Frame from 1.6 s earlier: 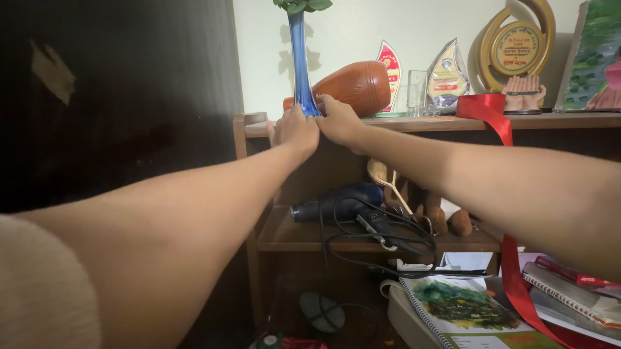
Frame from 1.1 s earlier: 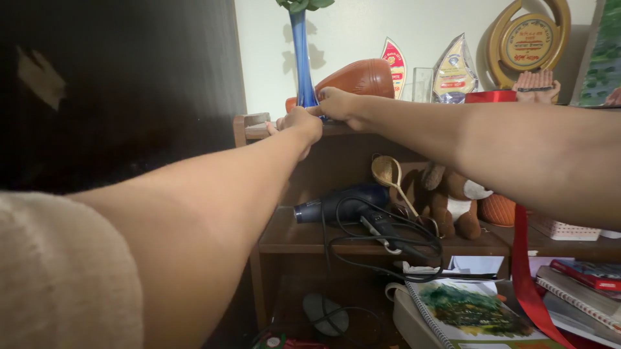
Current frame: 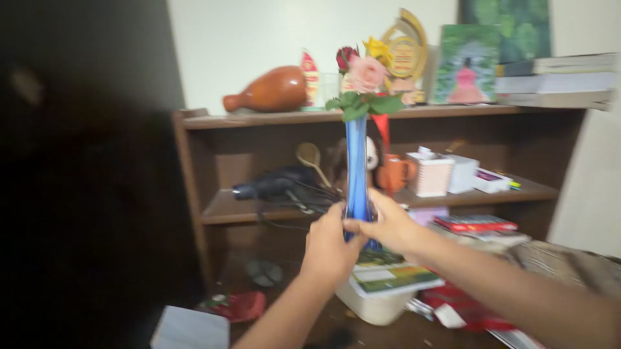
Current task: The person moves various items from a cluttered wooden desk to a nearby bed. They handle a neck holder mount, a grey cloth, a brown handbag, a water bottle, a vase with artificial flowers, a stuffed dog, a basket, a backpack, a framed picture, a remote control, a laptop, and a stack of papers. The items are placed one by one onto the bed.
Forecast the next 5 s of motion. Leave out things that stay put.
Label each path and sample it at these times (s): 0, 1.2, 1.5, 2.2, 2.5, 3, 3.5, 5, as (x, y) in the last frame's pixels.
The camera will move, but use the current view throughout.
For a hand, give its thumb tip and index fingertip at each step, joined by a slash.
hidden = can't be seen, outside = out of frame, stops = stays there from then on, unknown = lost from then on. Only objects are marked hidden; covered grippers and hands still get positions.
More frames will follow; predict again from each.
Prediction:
blue vase with artificial roses: (357, 150) outside hidden hidden hidden hidden hidden hidden
right hand: (346, 225)/(345, 198) outside unknown

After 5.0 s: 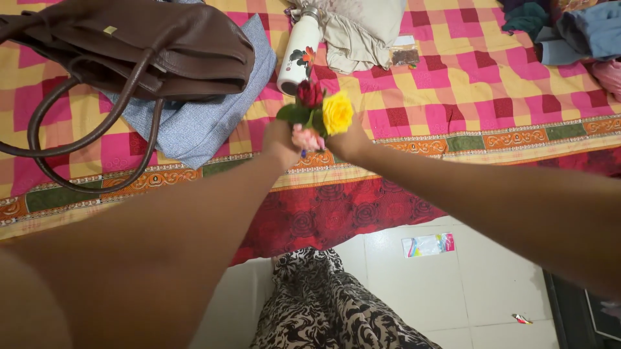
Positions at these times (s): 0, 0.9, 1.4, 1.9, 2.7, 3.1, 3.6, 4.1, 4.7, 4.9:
blue vase with artificial roses: (310, 134) (314, 118) (309, 110) (266, 142) hidden hidden hidden hidden hidden hidden
left hand: (302, 135)/(304, 133) (312, 129)/(304, 115) (299, 145)/(284, 115) (140, 170)/(94, 108) unknown
right hand: (322, 133)/(323, 125) (316, 127)/(324, 113) (323, 129)/(328, 115) (365, 168)/(386, 129) unknown

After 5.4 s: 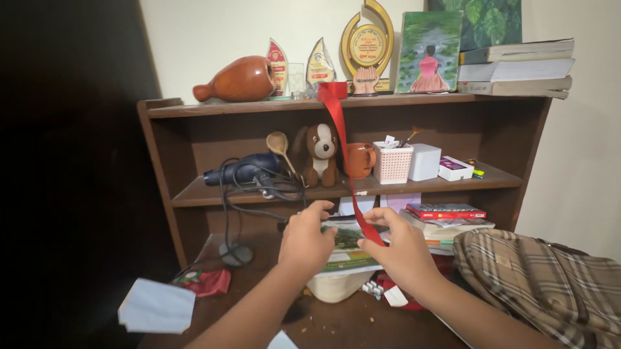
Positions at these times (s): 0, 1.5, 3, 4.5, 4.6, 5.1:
brown and white stuffed dog: (321, 155) (312, 155) (329, 221) hidden hidden hidden
left hand: (332, 231)/(328, 205) (311, 173)/(297, 152) (338, 231)/(308, 206) unknown
right hand: (360, 244)/(367, 220) (310, 168)/(326, 145) (339, 224)/(355, 204) unknown

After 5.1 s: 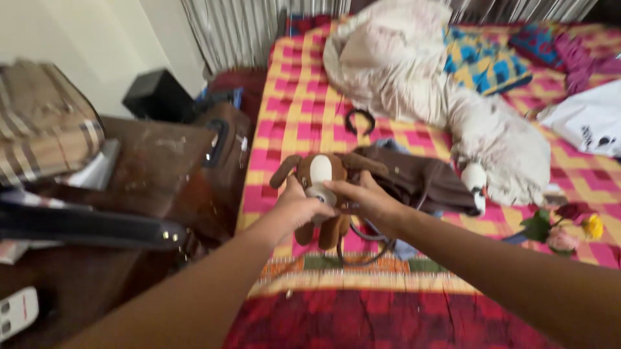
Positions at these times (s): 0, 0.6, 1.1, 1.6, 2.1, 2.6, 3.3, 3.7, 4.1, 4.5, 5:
brown and white stuffed dog: (325, 196) (315, 237) (320, 241) (322, 226) (321, 226) (315, 225) hidden hidden hidden hidden hidden
left hand: (334, 210)/(305, 175) (320, 246)/(303, 229) (322, 253)/(307, 241) (327, 231)/(306, 214) (324, 238)/(319, 235) (311, 222)/(306, 218) outside unknown
right hand: (329, 180)/(339, 171) (321, 240)/(333, 220) (327, 251)/(339, 235) (330, 246)/(335, 221) (332, 245)/(334, 230) (325, 235)/(324, 231) outside unknown

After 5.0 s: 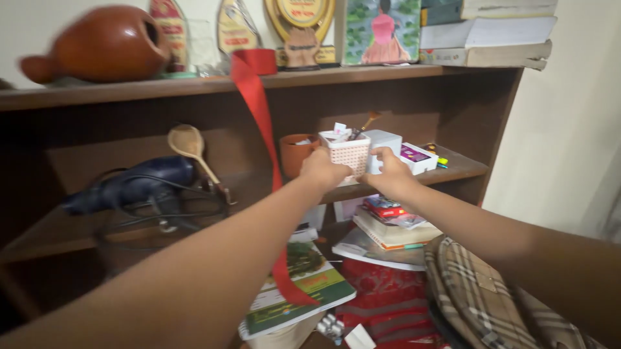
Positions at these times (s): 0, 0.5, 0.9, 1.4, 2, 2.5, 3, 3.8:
pink perforated pen basket: (346, 156) (345, 151) (358, 167) (369, 194) (333, 195) (334, 198) (334, 209) outside
white square box: (384, 148) (384, 148) (384, 148) (384, 148) (374, 150) (374, 147) (398, 179) outside
left hand: (349, 173)/(337, 159) (358, 190)/(341, 152) (367, 203)/(340, 161) (337, 159)/(338, 180) (327, 166)/(335, 181) (325, 168)/(333, 183) (326, 176)/(334, 190) outside
right hand: (359, 179)/(373, 153) (353, 170)/(362, 149) (355, 183)/(370, 160) (354, 206)/(381, 176) (376, 150)/(405, 112) (362, 157)/(392, 128) (391, 187)/(428, 158) outside

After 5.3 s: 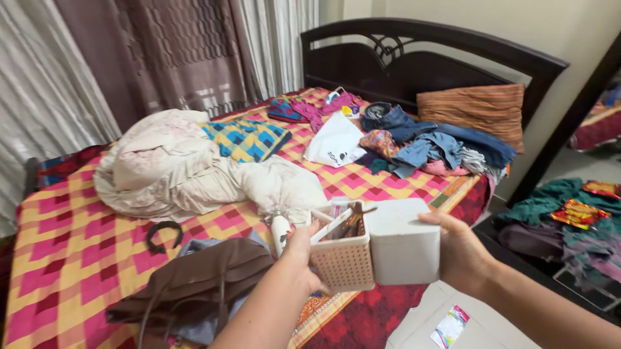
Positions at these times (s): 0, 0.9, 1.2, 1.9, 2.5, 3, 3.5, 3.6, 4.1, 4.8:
pink perforated pen basket: (342, 252) (369, 211) (368, 210) (355, 246) (359, 245) (371, 237) (371, 237) (371, 237) hidden hidden
white square box: (402, 241) (410, 194) (404, 188) (385, 221) (385, 225) (387, 225) (387, 225) (387, 225) hidden hidden
left hand: (318, 218)/(345, 230) (353, 200)/(361, 209) (351, 203)/(352, 206) (344, 244)/(346, 245) (349, 246)/(347, 251) (361, 247)/(359, 252) (361, 185)/(354, 185) (350, 186)/(342, 187) unknown
right hand: (424, 213)/(397, 225) (419, 183)/(407, 195) (410, 178)/(397, 188) (390, 213)/(386, 221) (390, 218)/(384, 223) (408, 202)/(401, 207) (373, 163)/(366, 164) (360, 162)/(352, 164) (158, 271)/(129, 273) unknown

